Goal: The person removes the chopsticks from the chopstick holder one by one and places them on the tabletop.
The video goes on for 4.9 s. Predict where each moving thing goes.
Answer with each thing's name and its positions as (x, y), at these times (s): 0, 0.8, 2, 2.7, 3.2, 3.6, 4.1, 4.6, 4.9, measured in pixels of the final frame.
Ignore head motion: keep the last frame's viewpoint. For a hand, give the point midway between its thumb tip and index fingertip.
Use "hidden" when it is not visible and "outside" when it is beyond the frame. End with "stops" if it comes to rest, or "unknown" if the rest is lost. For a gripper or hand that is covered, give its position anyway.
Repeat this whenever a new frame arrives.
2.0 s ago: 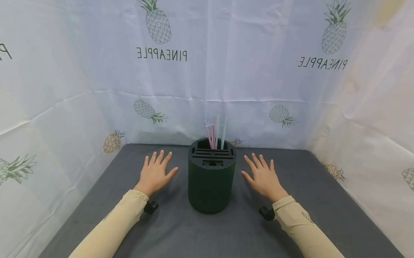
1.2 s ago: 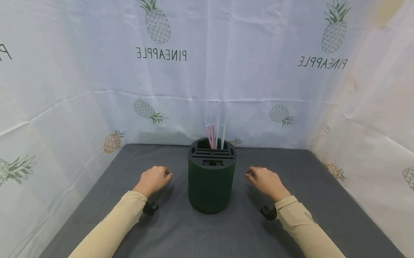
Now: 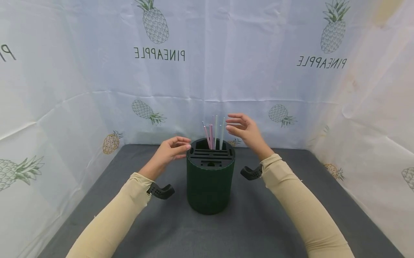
pale green chopstick: (222, 134) (222, 134) (222, 134) (245, 108) (265, 141) (248, 183) (242, 188) stops
right hand: (228, 121) (224, 128) (223, 128) (262, 80) (274, 114) (246, 157) (240, 166) (239, 172) (239, 173)

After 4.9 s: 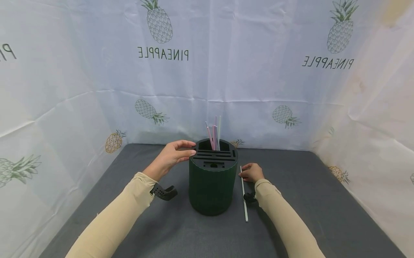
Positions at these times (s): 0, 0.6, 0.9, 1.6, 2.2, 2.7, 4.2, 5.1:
light blue chopstick: hidden hidden (217, 138) (217, 138) (217, 138) (228, 128) (260, 183) (252, 194)
right hand: (241, 174) (244, 163) (248, 138) (220, 135) (216, 141) (228, 120) (260, 158) (250, 175)

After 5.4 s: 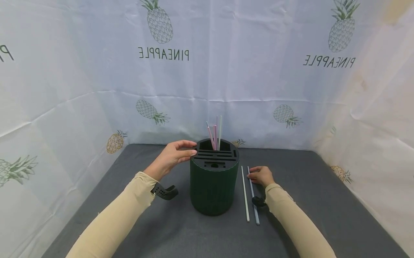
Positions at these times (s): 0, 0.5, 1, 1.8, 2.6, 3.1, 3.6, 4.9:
purple chopstick: (216, 138) (216, 138) (216, 138) (216, 138) (215, 138) (219, 133) (246, 110) (265, 187)
right hand: (250, 176) (249, 177) (249, 167) (235, 120) (214, 139) (219, 130) (257, 90) (263, 163)

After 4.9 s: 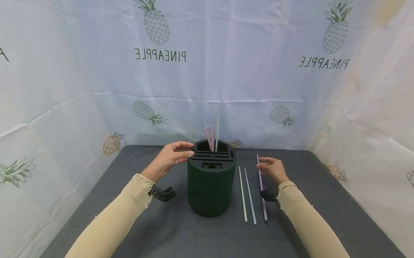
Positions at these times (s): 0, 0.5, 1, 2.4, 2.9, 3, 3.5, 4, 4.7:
purple chopstick: (262, 187) (258, 194) stops
pink chopstick: (212, 139) (212, 139) (212, 139) (212, 139) (212, 139) (212, 139) (212, 139) (212, 139) (243, 107)
right hand: (260, 163) (256, 174) (253, 177) (252, 128) (223, 131) (218, 133) (211, 140) (211, 138) (257, 85)

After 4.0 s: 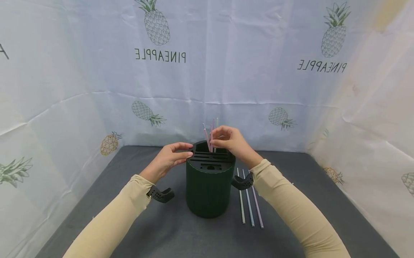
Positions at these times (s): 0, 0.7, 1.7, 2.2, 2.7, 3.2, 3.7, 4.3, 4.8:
pink chopstick: (212, 140) (242, 108) (271, 182) (265, 196) (265, 199) stops
right hand: (210, 139) (256, 86) (270, 158) (261, 176) (259, 180) (258, 181) (259, 175) (261, 131) (228, 126)

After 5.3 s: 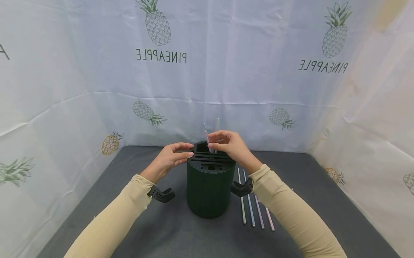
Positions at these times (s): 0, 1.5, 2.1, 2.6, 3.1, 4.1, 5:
pink chopstick: (208, 141) (267, 115) (279, 169) (277, 197) (274, 201) stops
right hand: (207, 142) (285, 94) (284, 147) (272, 176) (267, 183) (265, 184) (259, 132)

